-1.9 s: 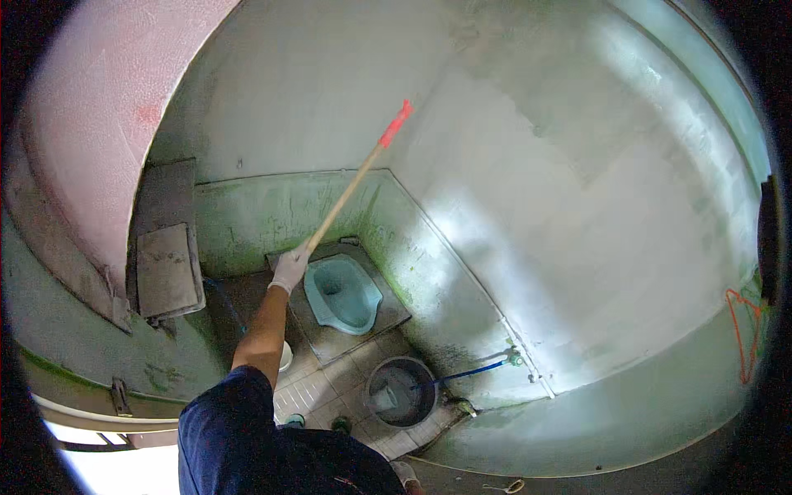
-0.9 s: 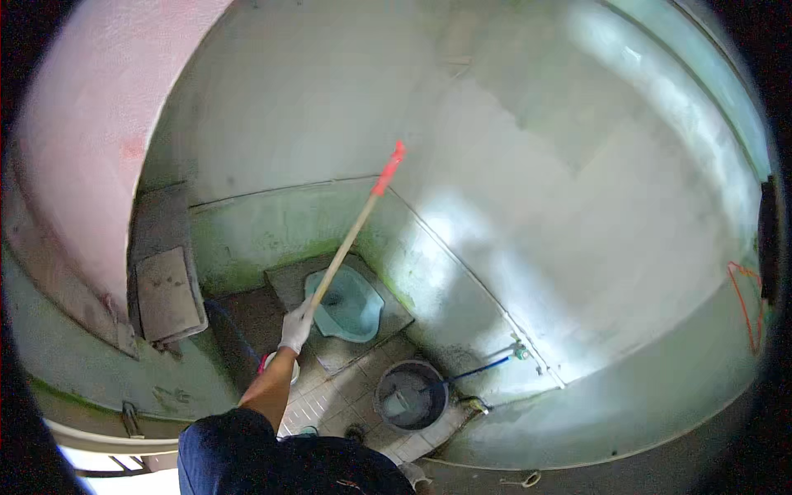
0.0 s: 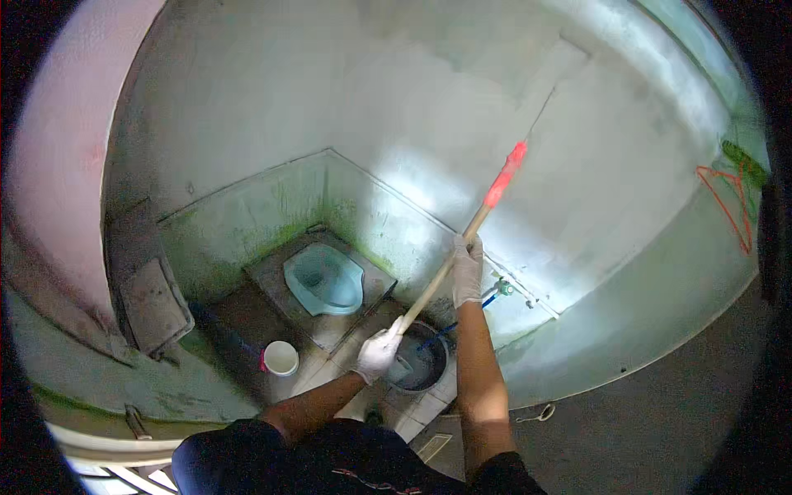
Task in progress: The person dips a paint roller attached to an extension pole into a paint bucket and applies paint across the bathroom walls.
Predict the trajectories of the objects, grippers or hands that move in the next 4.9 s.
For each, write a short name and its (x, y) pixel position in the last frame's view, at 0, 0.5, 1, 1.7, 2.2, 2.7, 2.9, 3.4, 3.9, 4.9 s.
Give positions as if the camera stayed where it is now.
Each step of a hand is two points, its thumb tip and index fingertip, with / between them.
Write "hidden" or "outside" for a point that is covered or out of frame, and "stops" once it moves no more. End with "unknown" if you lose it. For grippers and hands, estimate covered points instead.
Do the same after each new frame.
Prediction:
paint roller with red handle on extension pole: (480, 217) (422, 278) (468, 223) (469, 204) (435, 263) (469, 221) (448, 264) (485, 180) (424, 252) (432, 273)
left hand: (397, 337)/(397, 320) (353, 381)/(352, 365) (390, 346)/(387, 327) (383, 346)/(376, 320) (356, 401)/(354, 382) (390, 375)/(388, 352) (367, 404)/(367, 384) (389, 360)/(387, 335) (335, 394)/(334, 377) (335, 396)/(332, 378)
right hand: (458, 239)/(463, 233) (404, 293)/(406, 290) (447, 237)/(447, 228) (442, 208)/(435, 203) (418, 269)/(414, 265) (458, 224)/(454, 216) (432, 274)/(430, 273) (467, 193)/(463, 197) (404, 268)/(405, 270) (427, 259)/(427, 276)

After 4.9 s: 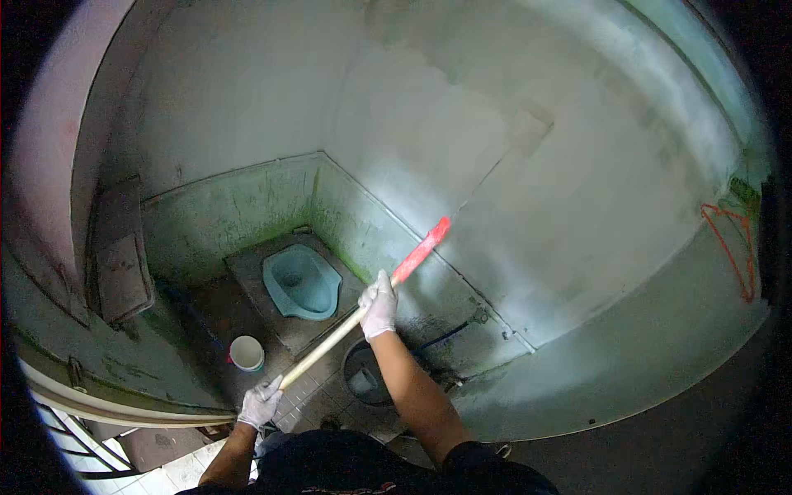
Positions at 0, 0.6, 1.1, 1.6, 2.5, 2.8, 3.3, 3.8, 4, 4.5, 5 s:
paint roller with red handle on extension pole: (390, 286) (457, 236) (423, 273) (390, 321) (424, 317) (440, 291) (401, 338) (522, 232) (496, 253) (453, 306) (485, 280)
left hand: (280, 394)/(280, 377) (320, 378)/(321, 356) (296, 404)/(297, 385) (286, 431)/(282, 416) (312, 422)/(312, 407) (310, 415)/(311, 397) (289, 437)/(286, 424) (353, 408)/(359, 381) (336, 407)/(338, 387) (311, 434)/(309, 421) (331, 420)/(334, 405)
right hand: (384, 271)/(382, 289) (454, 216)/(449, 238) (419, 256)/(415, 272) (381, 308)/(380, 322) (422, 300)/(414, 313) (435, 268)/(428, 280) (394, 322)/(386, 329) (533, 207)/(518, 216) (503, 227)/(491, 241) (451, 287)/(449, 295) (490, 259)/(485, 274)

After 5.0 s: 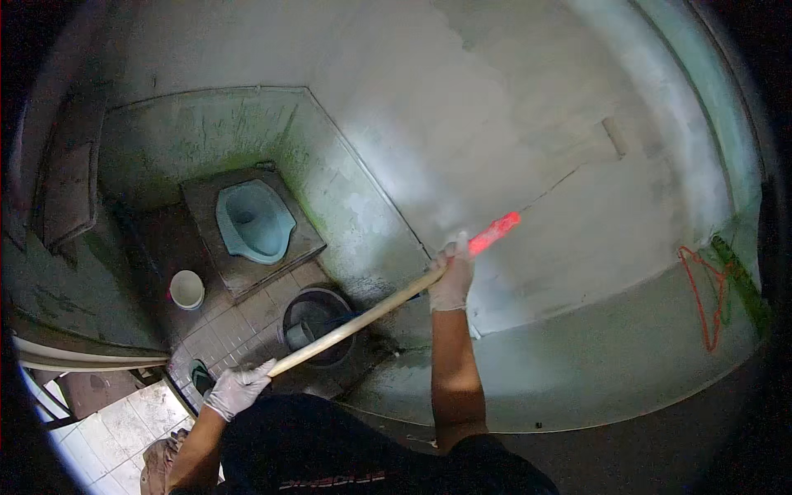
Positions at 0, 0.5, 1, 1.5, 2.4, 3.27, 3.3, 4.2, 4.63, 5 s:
paint roller with red handle on extension pole: (460, 256) (485, 247) (377, 293) (378, 273) (394, 289) (390, 288) (398, 287) (372, 306) (383, 344) (421, 323)
left hand: (271, 382)/(275, 365) (286, 375)/(289, 356) (238, 396)/(238, 384) (231, 383)/(231, 365) (232, 383)/(235, 370) (234, 383)/(236, 368) (235, 383)/(237, 369) (227, 382)/(224, 371) (260, 355)/(272, 338) (448, 314)/(454, 271)
right hand: (468, 235)/(459, 249) (491, 222)/(488, 238) (373, 277)/(372, 286) (380, 248)/(382, 259) (399, 263)/(395, 277) (399, 264)/(396, 274) (402, 265)/(399, 274) (386, 289)/(377, 295) (388, 329)/(384, 323) (402, 322)/(414, 317)

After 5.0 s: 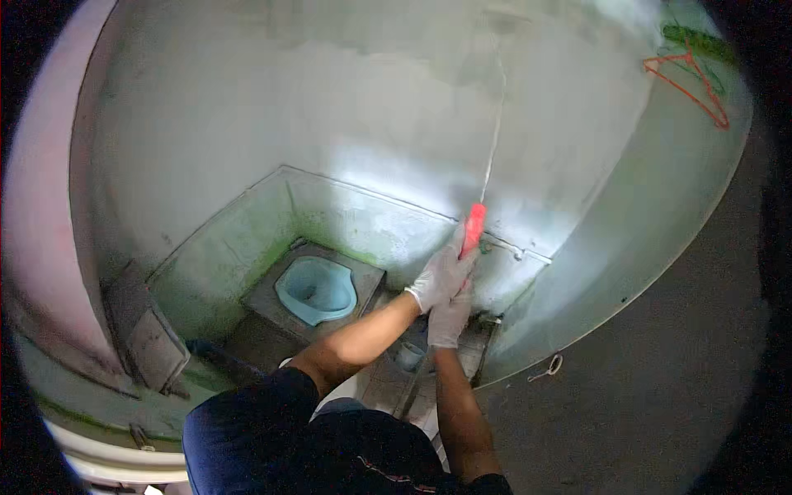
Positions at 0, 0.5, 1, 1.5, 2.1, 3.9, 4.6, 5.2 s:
paint roller with red handle on extension pole: (463, 272) (512, 223) (460, 302) (519, 233) (549, 194) (560, 187) (568, 193) (568, 199)
left hand: (474, 252)/(459, 219) (525, 178)/(516, 152) (476, 276)/(473, 256) (537, 191)/(526, 163) (557, 143)/(544, 114) (555, 126)/(564, 117) (578, 129)/(564, 103) (578, 140)/(565, 115)
right hand: (449, 281)/(457, 272) (429, 393)/(430, 396) (399, 441)/(401, 449) (435, 419)/(436, 428) (477, 413)/(477, 423) (486, 410)/(488, 412) (483, 413)/(482, 416) (484, 415)/(484, 421)

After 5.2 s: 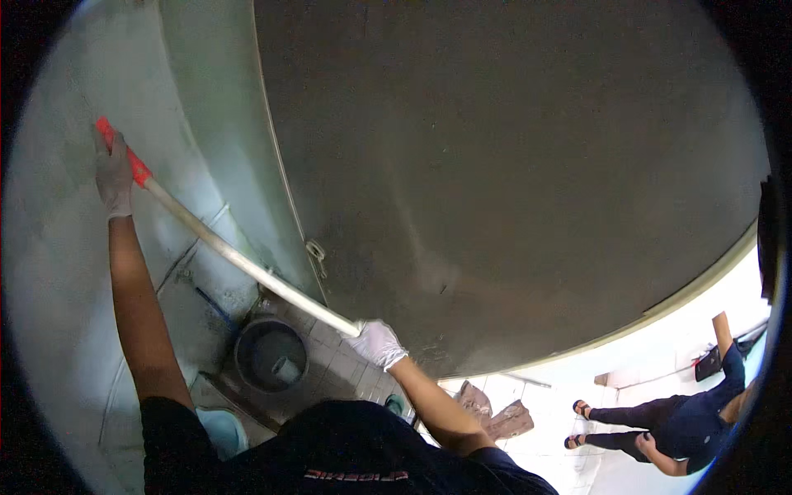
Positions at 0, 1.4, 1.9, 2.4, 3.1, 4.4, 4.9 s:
paint roller with red handle on extension pole: (150, 184) (213, 166) (195, 263) (214, 241) (186, 254) (260, 277) (181, 217)
right hand: (344, 334)/(353, 333) (352, 320)/(357, 317) (367, 371)/(376, 371) (359, 373)/(371, 372) (351, 375)/(367, 380) (362, 387)/(370, 382) (324, 354)/(338, 363)

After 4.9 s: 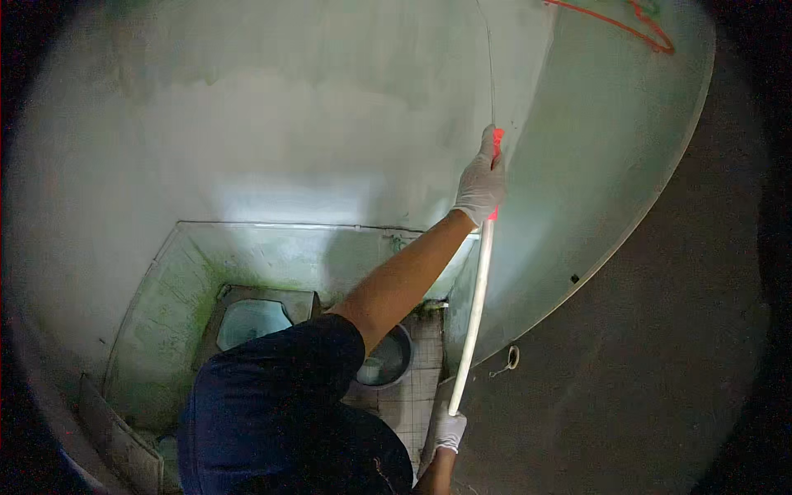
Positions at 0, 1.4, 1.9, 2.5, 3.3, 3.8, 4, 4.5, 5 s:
paint roller with red handle on extension pole: (490, 224) (456, 265) (434, 332) (491, 170) (511, 199) (485, 291) (522, 213) (457, 341) (446, 300)
left hand: (492, 161)/(480, 133) (467, 201)/(449, 174) (440, 275)/(434, 255) (500, 106)/(484, 78) (524, 137)/(510, 108) (500, 232)/(488, 206) (533, 146)/(513, 115) (473, 286)/(464, 265) (492, 259)/(484, 234)
right hand: (442, 404)/(440, 419) (447, 436)/(452, 447) (432, 427)/(442, 424) (451, 366)/(449, 381) (470, 383)/(469, 399) (455, 435)/(456, 447) (474, 408)/(473, 424) (444, 460)/(445, 470) (436, 464)/(444, 463)

